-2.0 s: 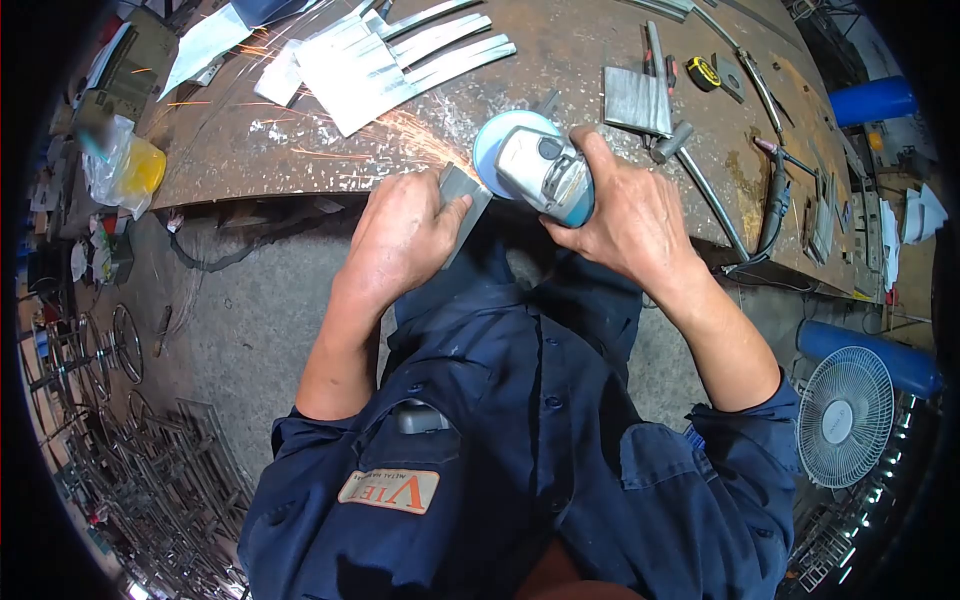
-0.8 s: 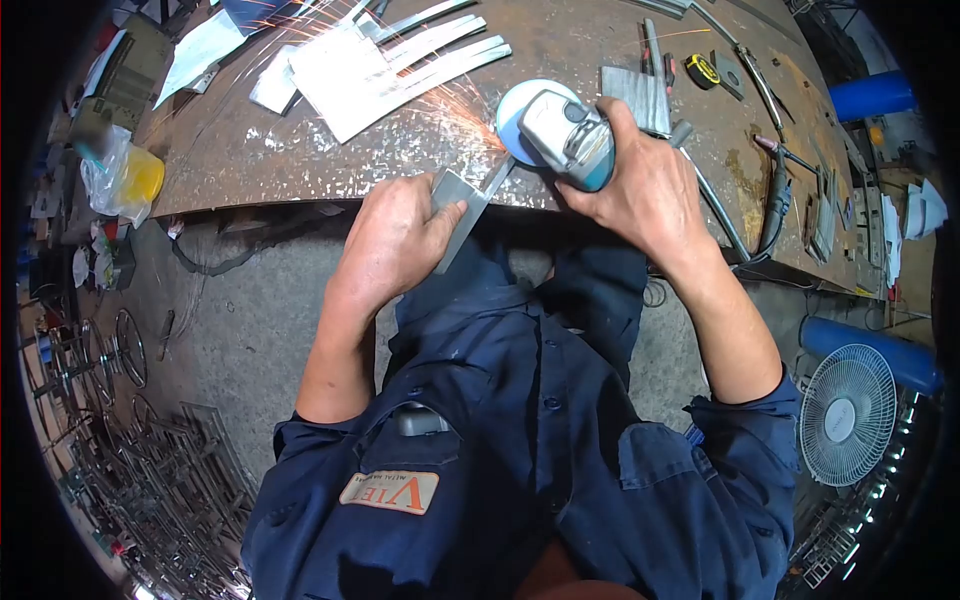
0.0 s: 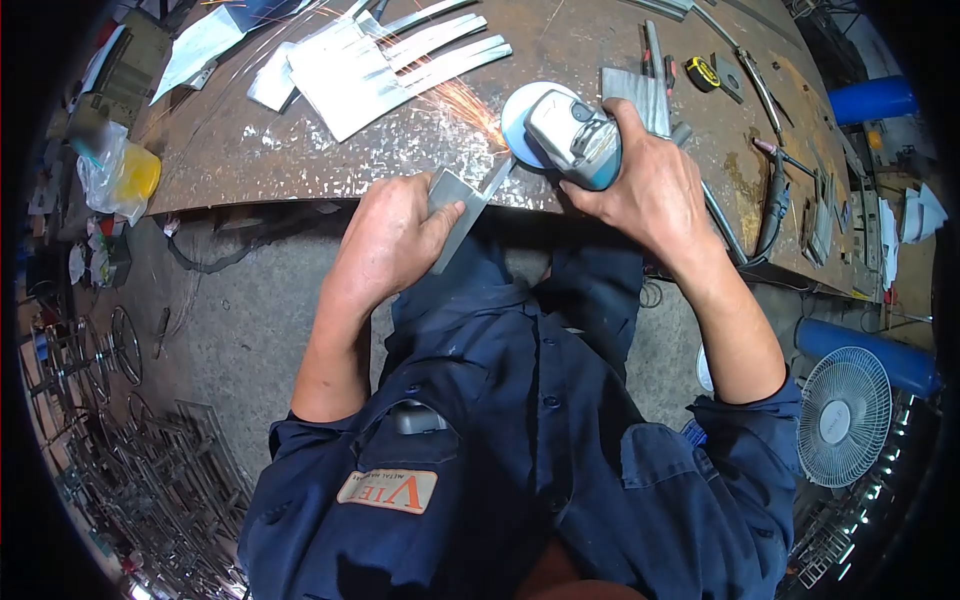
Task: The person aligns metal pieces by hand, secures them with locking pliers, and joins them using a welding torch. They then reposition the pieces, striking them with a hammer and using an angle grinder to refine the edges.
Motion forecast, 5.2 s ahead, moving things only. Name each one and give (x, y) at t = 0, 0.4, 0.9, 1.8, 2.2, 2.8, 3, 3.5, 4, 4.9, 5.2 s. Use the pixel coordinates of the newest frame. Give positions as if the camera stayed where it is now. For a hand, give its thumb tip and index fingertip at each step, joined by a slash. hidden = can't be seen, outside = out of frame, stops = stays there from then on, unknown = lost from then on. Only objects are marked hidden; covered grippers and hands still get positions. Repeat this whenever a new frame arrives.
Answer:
teal and silver angle grinder: (570, 136) (568, 138) (590, 173) (619, 220) (563, 226) (548, 223) (556, 208) (552, 206) (555, 194) stops
steel plate with narrow arm: (463, 204) (463, 206) (467, 174) (470, 120) (494, 126) (497, 122) (497, 121) (500, 119) (504, 113) stops
left hand: (457, 207)/(429, 208) (456, 207)/(425, 213) (458, 190)/(442, 202) (466, 159)/(459, 134) (494, 187)/(480, 131) (499, 192)/(485, 141) (497, 192)/(480, 137) (502, 193)/(481, 154) (494, 190)/(481, 151) (495, 189)/(481, 147) (490, 180)/(478, 144)
right hand: (578, 187)/(610, 113) (575, 187)/(608, 111) (582, 220)/(637, 135) (603, 284)/(650, 193) (554, 290)/(597, 190) (542, 285)/(583, 184) (545, 271)/(589, 168) (544, 265)/(588, 161) (544, 258)/(589, 156) (546, 253)/(588, 156) (548, 250)/(591, 152)

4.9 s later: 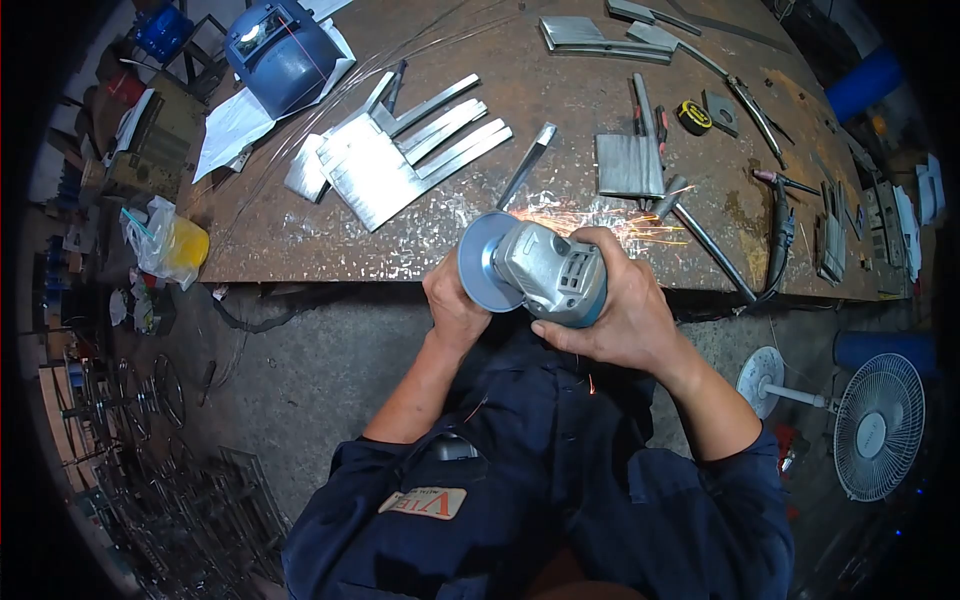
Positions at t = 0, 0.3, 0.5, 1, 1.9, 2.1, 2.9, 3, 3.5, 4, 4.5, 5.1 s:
teal and silver angle grinder: (547, 271) (548, 270) (550, 270) (543, 287) (540, 295) (548, 277) (550, 278) (544, 290) (546, 283) (534, 313) (542, 294) (544, 288)
right hand: (544, 327)/(574, 238) (545, 324)/(576, 233) (545, 324)/(575, 232) (542, 341)/(569, 249) (539, 349)/(564, 255) (543, 328)/(573, 238) (547, 331)/(574, 239) (543, 341)/(569, 247) (543, 338)/(569, 243) (536, 366)/(557, 273) (539, 344)/(565, 252) (538, 340)/(566, 249)

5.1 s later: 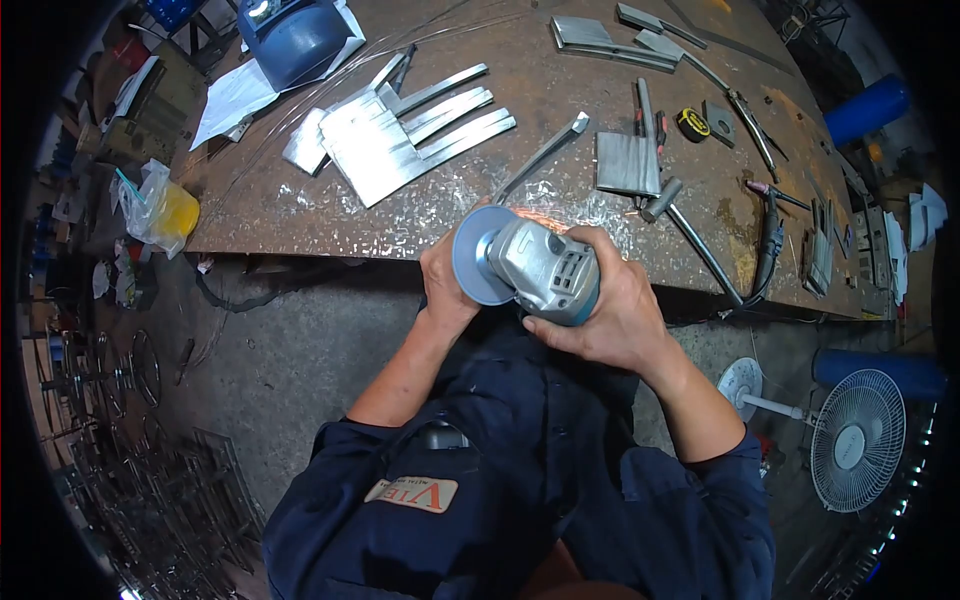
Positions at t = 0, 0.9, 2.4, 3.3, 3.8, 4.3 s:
teal and silver angle grinder: (543, 270) (545, 262) (778, 393) (799, 303) (811, 286) (820, 248)
steel plate with narrow arm: (506, 190) (508, 188) (505, 227) (461, 220) (450, 228) (454, 229)
left hand: (507, 254)/(491, 210) (503, 256)/(489, 210) (503, 242)/(499, 215) (441, 229)/(413, 213) (429, 239)/(406, 207) (436, 245)/(411, 214)
right hand: (534, 321)/(567, 233) (538, 315)/(569, 224) (808, 385)/(777, 337) (821, 299)/(786, 278) (786, 309)/(786, 304) (796, 262)/(814, 272)

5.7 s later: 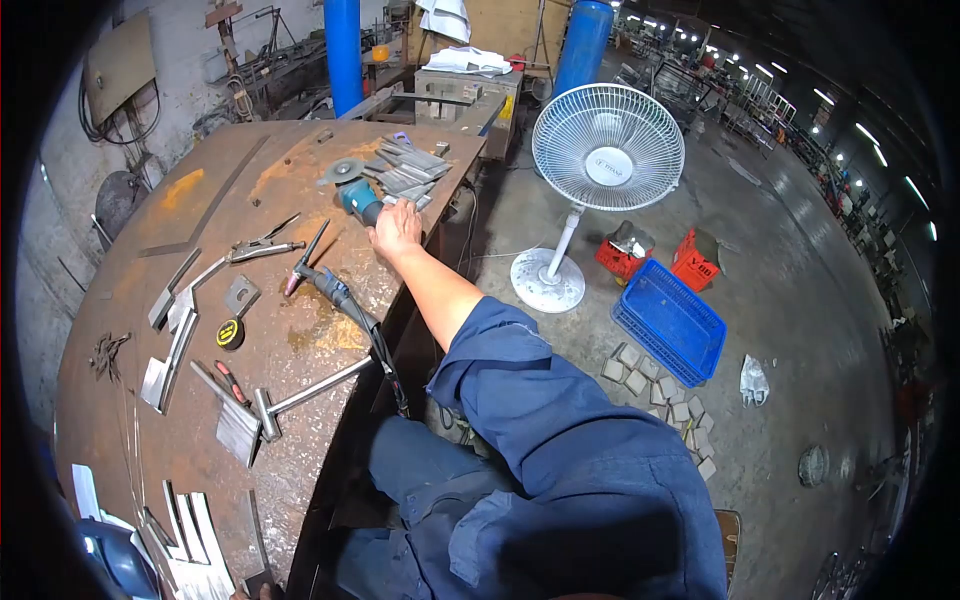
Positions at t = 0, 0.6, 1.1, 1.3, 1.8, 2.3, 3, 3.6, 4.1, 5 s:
teal and silver angle grinder: (362, 198) (341, 235) stops
steel plate with narrow arm: (264, 574) (251, 554) (253, 558) (250, 552) (245, 550) (246, 536) stops
steel plate with narrow arm: (237, 424) (237, 424) (244, 422) (232, 427) (256, 531) (252, 543) (256, 538) stops
left hand: (250, 577)/(226, 574) (256, 565)/(247, 570) (251, 577)/(246, 571) (245, 572)/(243, 564) (226, 580)/(237, 554) (260, 558)/(249, 552) (255, 552)/(242, 545) stops
right hand: (370, 231)/(389, 212) (219, 333)/(217, 316) (252, 435)/(225, 422) (232, 422)/(216, 420) (253, 526)/(235, 516) (254, 523)/(246, 515) (278, 440)/(276, 431) (278, 451)/(276, 440) (271, 460)/(260, 440) (267, 541)/(242, 527)

